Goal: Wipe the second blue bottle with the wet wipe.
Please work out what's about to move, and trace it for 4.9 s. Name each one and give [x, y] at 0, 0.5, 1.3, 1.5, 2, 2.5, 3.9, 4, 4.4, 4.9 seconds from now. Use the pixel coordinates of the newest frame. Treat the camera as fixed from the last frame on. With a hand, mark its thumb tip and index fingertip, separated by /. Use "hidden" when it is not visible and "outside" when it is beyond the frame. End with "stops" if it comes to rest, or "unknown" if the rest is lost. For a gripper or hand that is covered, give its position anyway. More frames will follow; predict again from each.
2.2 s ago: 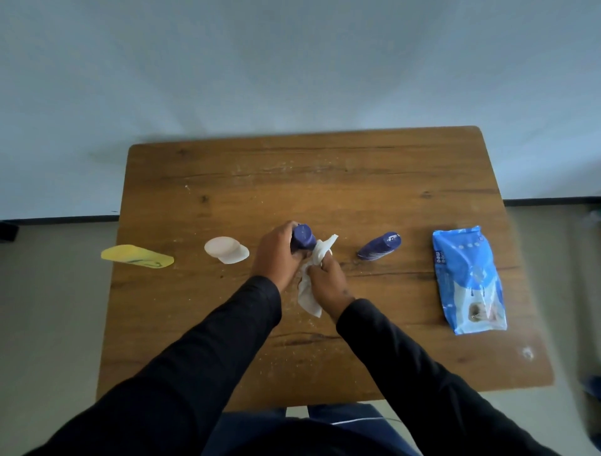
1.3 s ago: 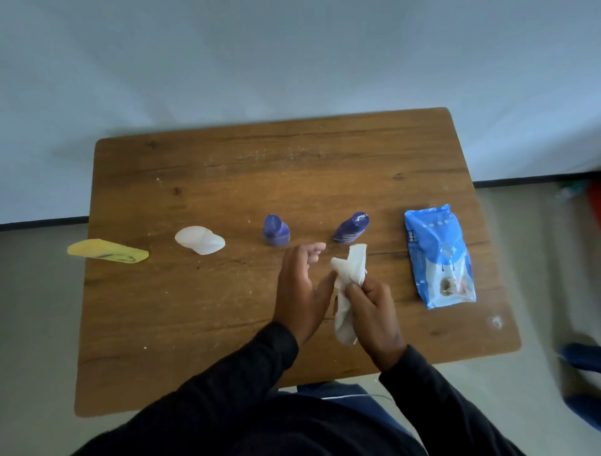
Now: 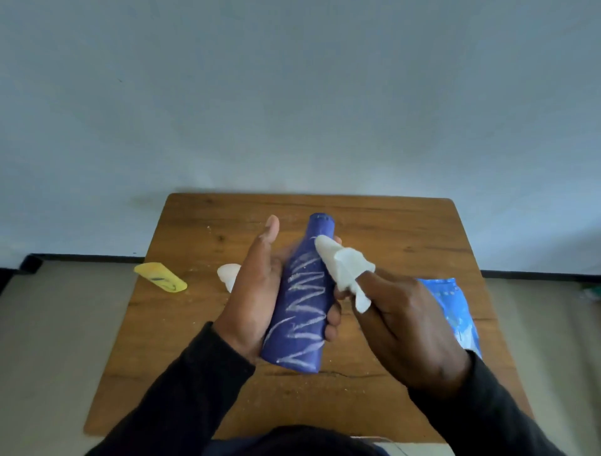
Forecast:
blue bottle with chalk marks: [302, 299] [277, 316] [278, 300] [283, 305] [288, 305] [292, 295] [286, 279] [284, 279] [285, 270] [290, 283]
white wet wipe: [346, 268] [341, 274] [303, 293] [327, 245] [304, 291] [341, 260] [342, 271] [334, 289] [321, 307] [308, 273]
left hand: [282, 217]/[356, 254] [244, 218]/[339, 261] [239, 206]/[337, 236] [245, 208]/[343, 251] [252, 209]/[348, 253] [245, 199]/[349, 242] [229, 185]/[348, 212] [224, 184]/[342, 209] [211, 179]/[332, 200] [220, 189]/[330, 222]
right hand: [355, 284]/[352, 308] [350, 293]/[349, 300] [326, 308]/[315, 312] [349, 262]/[342, 265] [330, 312]/[320, 309] [357, 286]/[349, 285] [354, 291]/[334, 288] [346, 306]/[318, 294] [341, 319]/[307, 300] [329, 299]/[322, 298]

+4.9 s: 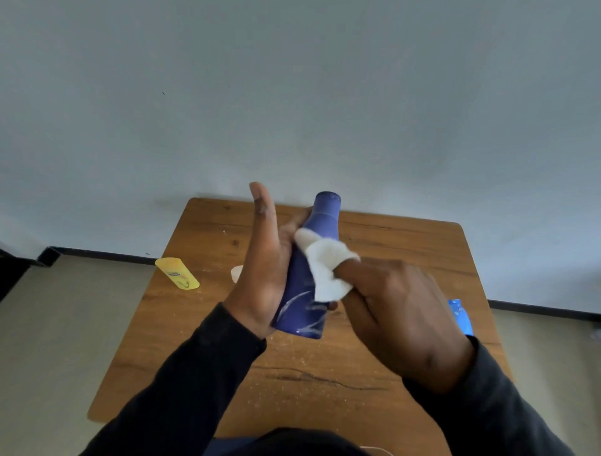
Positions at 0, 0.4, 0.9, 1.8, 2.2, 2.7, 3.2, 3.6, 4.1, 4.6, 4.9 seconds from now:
blue bottle with chalk marks: [308, 270] [310, 268] [314, 282] [308, 289] [303, 283] [290, 269] [285, 267] [285, 265] [273, 257] [285, 259] [275, 255]
white wet wipe: [325, 262] [326, 253] [347, 228] [348, 243] [354, 252] [325, 294] [335, 296] [332, 293] [320, 313] [298, 335] [307, 334]
left hand: [257, 183]/[346, 222] [260, 186]/[349, 230] [277, 205]/[361, 237] [260, 200]/[357, 244] [255, 196]/[348, 235] [244, 189]/[333, 212] [236, 196]/[320, 214] [232, 195]/[321, 210] [210, 187]/[307, 202] [255, 194]/[319, 219] [248, 196]/[301, 220]
right hand: [342, 285]/[335, 285] [345, 279]/[340, 285] [354, 252]/[349, 248] [359, 272]/[347, 263] [367, 278]/[357, 274] [333, 312]/[320, 308] [342, 316]/[318, 298] [339, 310]/[328, 310] [326, 334]/[307, 321] [313, 351]/[287, 340] [317, 350]/[286, 327]

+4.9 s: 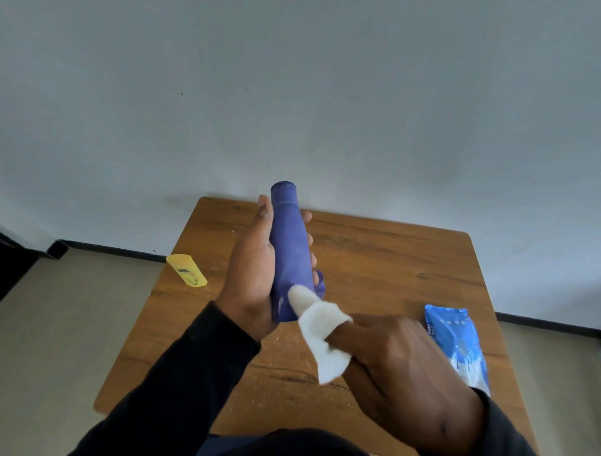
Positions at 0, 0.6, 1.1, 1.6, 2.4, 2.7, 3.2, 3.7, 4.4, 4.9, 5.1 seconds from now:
blue bottle with chalk marks: [292, 255] [288, 254] [274, 249] [289, 257] [286, 270] [312, 293] [285, 281] [289, 290] [298, 322] stops
white wet wipe: [322, 333] [327, 303] [330, 318] [306, 326] [304, 312] [327, 260] [291, 357] [326, 315] [340, 289] [345, 266] [321, 303]
left hand: [268, 196]/[318, 221] [253, 200]/[290, 214] [242, 196]/[290, 210] [256, 210]/[304, 223] [265, 216]/[305, 231] [295, 234]/[331, 258] [278, 224]/[308, 244] [285, 238]/[315, 240] [293, 236]/[359, 262] [282, 232]/[358, 270] [280, 228]/[356, 270]
right hand: [331, 349]/[302, 325] [335, 325]/[321, 320] [337, 346]/[337, 350] [324, 347]/[328, 361] [317, 350]/[321, 346] [338, 291]/[341, 288] [313, 395]/[286, 367] [331, 336]/[337, 322] [352, 313]/[344, 318] [360, 292]/[360, 295] [342, 325]/[332, 322]

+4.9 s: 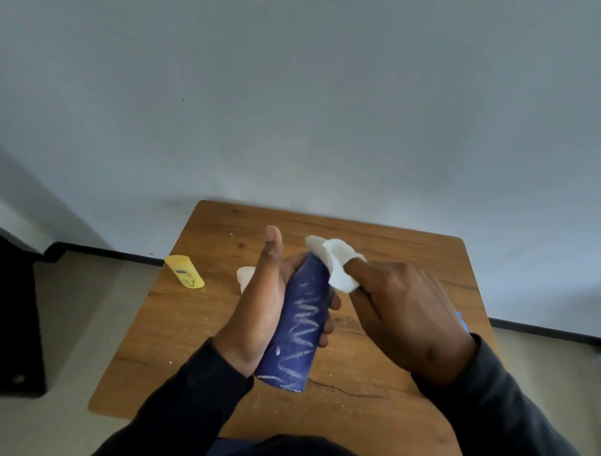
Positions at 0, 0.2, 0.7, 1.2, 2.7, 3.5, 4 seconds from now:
blue bottle with chalk marks: [298, 321] [294, 319] [300, 314] [296, 301] [294, 269] [291, 261] [289, 253]
white wet wipe: [336, 261] [313, 296] [325, 282] [339, 267] [304, 307] [303, 293] [315, 261]
left hand: [277, 229]/[350, 267] [275, 224]/[348, 266] [277, 217]/[355, 261] [270, 209]/[351, 249] [247, 191]/[325, 218] [243, 186]/[315, 214] [237, 178]/[314, 205]
right hand: [351, 286]/[350, 288] [333, 318]/[324, 315] [342, 306]/[331, 302] [356, 290]/[349, 287] [322, 325]/[305, 314] [316, 317]/[300, 299] [329, 289]/[322, 282]

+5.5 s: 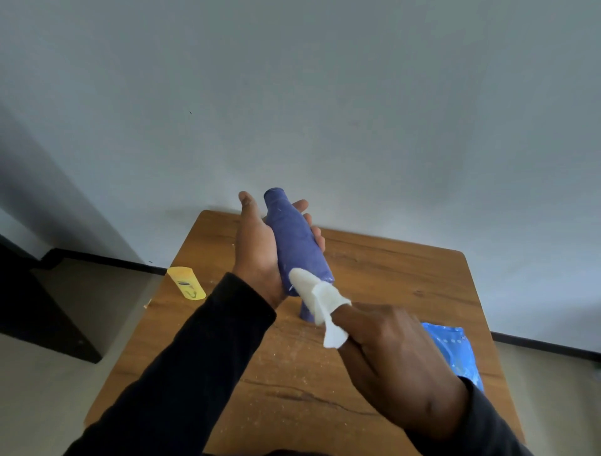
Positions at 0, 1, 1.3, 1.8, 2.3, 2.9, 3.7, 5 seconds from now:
blue bottle with chalk marks: [296, 244] [287, 245] [288, 238] [288, 243] [295, 242] [315, 281] [310, 309] [333, 304]
white wet wipe: [322, 304] [343, 280] [321, 297] [345, 281] [321, 307] [338, 294] [406, 254] [363, 273]
left hand: [253, 187]/[312, 204] [250, 200]/[287, 206] [252, 201]/[286, 207] [270, 216]/[284, 217] [268, 213]/[289, 213] [271, 210]/[339, 242] [354, 303]/[335, 296] [367, 310]/[359, 298]
right hand: [337, 324]/[342, 333] [349, 307]/[344, 304] [334, 318]/[326, 313] [349, 308]/[345, 307] [327, 330]/[317, 325] [352, 318]/[343, 312] [397, 277]/[390, 296] [350, 285]/[370, 333]

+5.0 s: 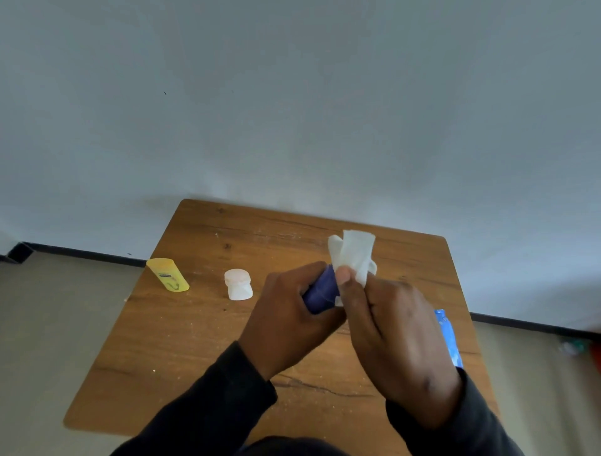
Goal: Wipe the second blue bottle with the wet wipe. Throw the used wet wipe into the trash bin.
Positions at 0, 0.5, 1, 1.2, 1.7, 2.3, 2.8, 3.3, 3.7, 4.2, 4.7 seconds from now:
blue bottle with chalk marks: [321, 292] [309, 277] [312, 286] [305, 270] [323, 272] [356, 264] [379, 272] [381, 276] [378, 279] stops
white wet wipe: [352, 260] [337, 276] [343, 267] [335, 275] [347, 267] [378, 311] [372, 320] [372, 319] [377, 316] [396, 315] [354, 278]
left hand: [355, 297]/[347, 285] [334, 278]/[328, 273] [342, 291]/[332, 281] [331, 275]/[321, 279] [343, 290]/[335, 281] [360, 269]/[351, 257] [368, 305]/[369, 285] [366, 305]/[370, 293] [367, 303]/[365, 289] [361, 305]/[359, 281] [354, 318]/[347, 271]
right hand: [339, 272]/[359, 320] [328, 294]/[355, 338] [336, 276]/[352, 324] [327, 291]/[348, 335] [340, 275]/[354, 322] [370, 299]/[366, 324] [373, 316]/[364, 315] [371, 311]/[362, 312] [377, 309]/[368, 309] [396, 309]/[388, 315] [346, 278]/[332, 289]

